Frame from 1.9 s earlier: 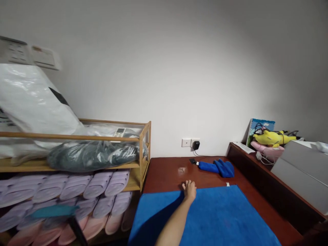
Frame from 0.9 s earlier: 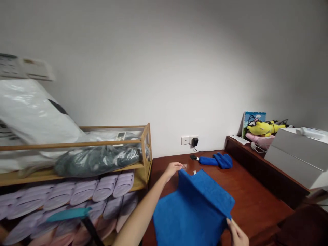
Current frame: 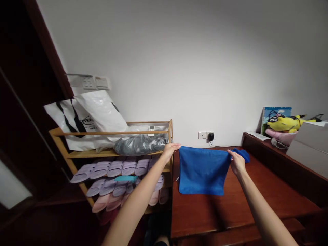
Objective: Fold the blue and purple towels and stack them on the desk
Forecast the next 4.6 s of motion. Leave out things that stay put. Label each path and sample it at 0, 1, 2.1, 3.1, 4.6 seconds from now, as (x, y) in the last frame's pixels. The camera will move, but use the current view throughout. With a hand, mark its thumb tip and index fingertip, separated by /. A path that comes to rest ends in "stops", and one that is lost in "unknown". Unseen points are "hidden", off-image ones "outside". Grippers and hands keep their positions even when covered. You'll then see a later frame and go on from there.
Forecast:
light blue towel: (203, 170) (204, 173) (199, 201) (194, 187) (197, 187)
left hand: (182, 146)/(181, 145) (177, 153)/(175, 152) (177, 171)/(173, 170) (178, 168)/(178, 165) (194, 198)/(193, 184)
right hand: (228, 150)/(230, 154) (234, 152)/(234, 152) (220, 167)/(224, 168) (207, 174)/(210, 167) (195, 191)/(197, 182)

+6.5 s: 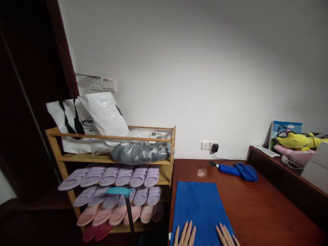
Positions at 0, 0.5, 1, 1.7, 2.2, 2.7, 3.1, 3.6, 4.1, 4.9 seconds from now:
light blue towel: hidden (199, 217) (200, 223) (199, 222) (197, 220) (200, 224) (201, 227) (201, 229) (203, 227) (199, 216)

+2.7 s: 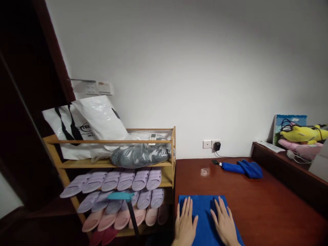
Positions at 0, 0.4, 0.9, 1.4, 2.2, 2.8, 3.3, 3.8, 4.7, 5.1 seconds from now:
light blue towel: (205, 224) (206, 228) (207, 230) (208, 228) (204, 216) (207, 223) (207, 218) (209, 218) (205, 209) (203, 204)
left hand: (195, 215)/(192, 199) (200, 234)/(200, 216) (200, 243)/(199, 222) (197, 245)/(197, 224) (202, 207)/(202, 194) (200, 220)/(198, 203) (202, 238)/(200, 215) (202, 244)/(201, 222) unknown
right hand: (212, 213)/(216, 199) (209, 225)/(211, 210) (222, 235)/(223, 216) (194, 214)/(195, 203) (204, 206)/(203, 196) (205, 217)/(208, 202) (207, 228)/(207, 210) (211, 239)/(210, 220) unknown

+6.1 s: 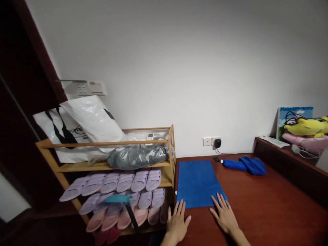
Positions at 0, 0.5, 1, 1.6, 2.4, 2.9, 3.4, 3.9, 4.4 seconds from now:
light blue towel: (198, 182) (196, 175) stops
dark purplish-blue towel: (243, 165) (243, 165) (243, 165) (243, 165) (242, 163) (247, 166) (244, 185) (238, 219) (234, 233)
left hand: (189, 216)/(185, 201) (187, 204)/(184, 191) (185, 202)/(185, 189) (190, 202)/(188, 188) (190, 201)/(187, 186) (189, 202)/(186, 187) (190, 199)/(186, 187) (209, 225)/(213, 213) outside/(216, 240)
right hand: (211, 210)/(212, 195) (207, 198)/(209, 187) (209, 195)/(210, 187) (214, 191)/(215, 186) (219, 164)/(221, 162) (232, 171)/(230, 170) unknown

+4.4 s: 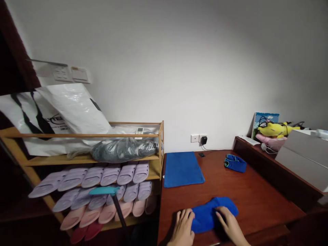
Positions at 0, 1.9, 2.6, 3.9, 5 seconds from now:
dark purplish-blue towel: (211, 214) (208, 216) (204, 219) (214, 219) (212, 219)
left hand: (193, 232)/(197, 221) (186, 218)/(190, 199) (191, 237)/(191, 220) (195, 234)/(196, 213) (162, 215)/(162, 214)
right hand: (218, 216)/(214, 209) (220, 235)/(211, 225) (206, 225)/(204, 209) (236, 224)/(232, 213) (250, 211)/(243, 202)

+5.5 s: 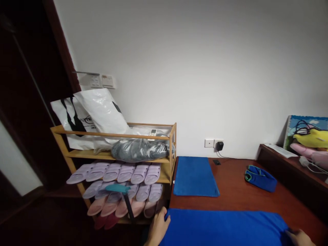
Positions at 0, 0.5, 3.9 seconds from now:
dark purplish-blue towel: (224, 230) (228, 233) (230, 238)
left hand: (169, 217)/(168, 217) (165, 205)/(162, 203) unknown

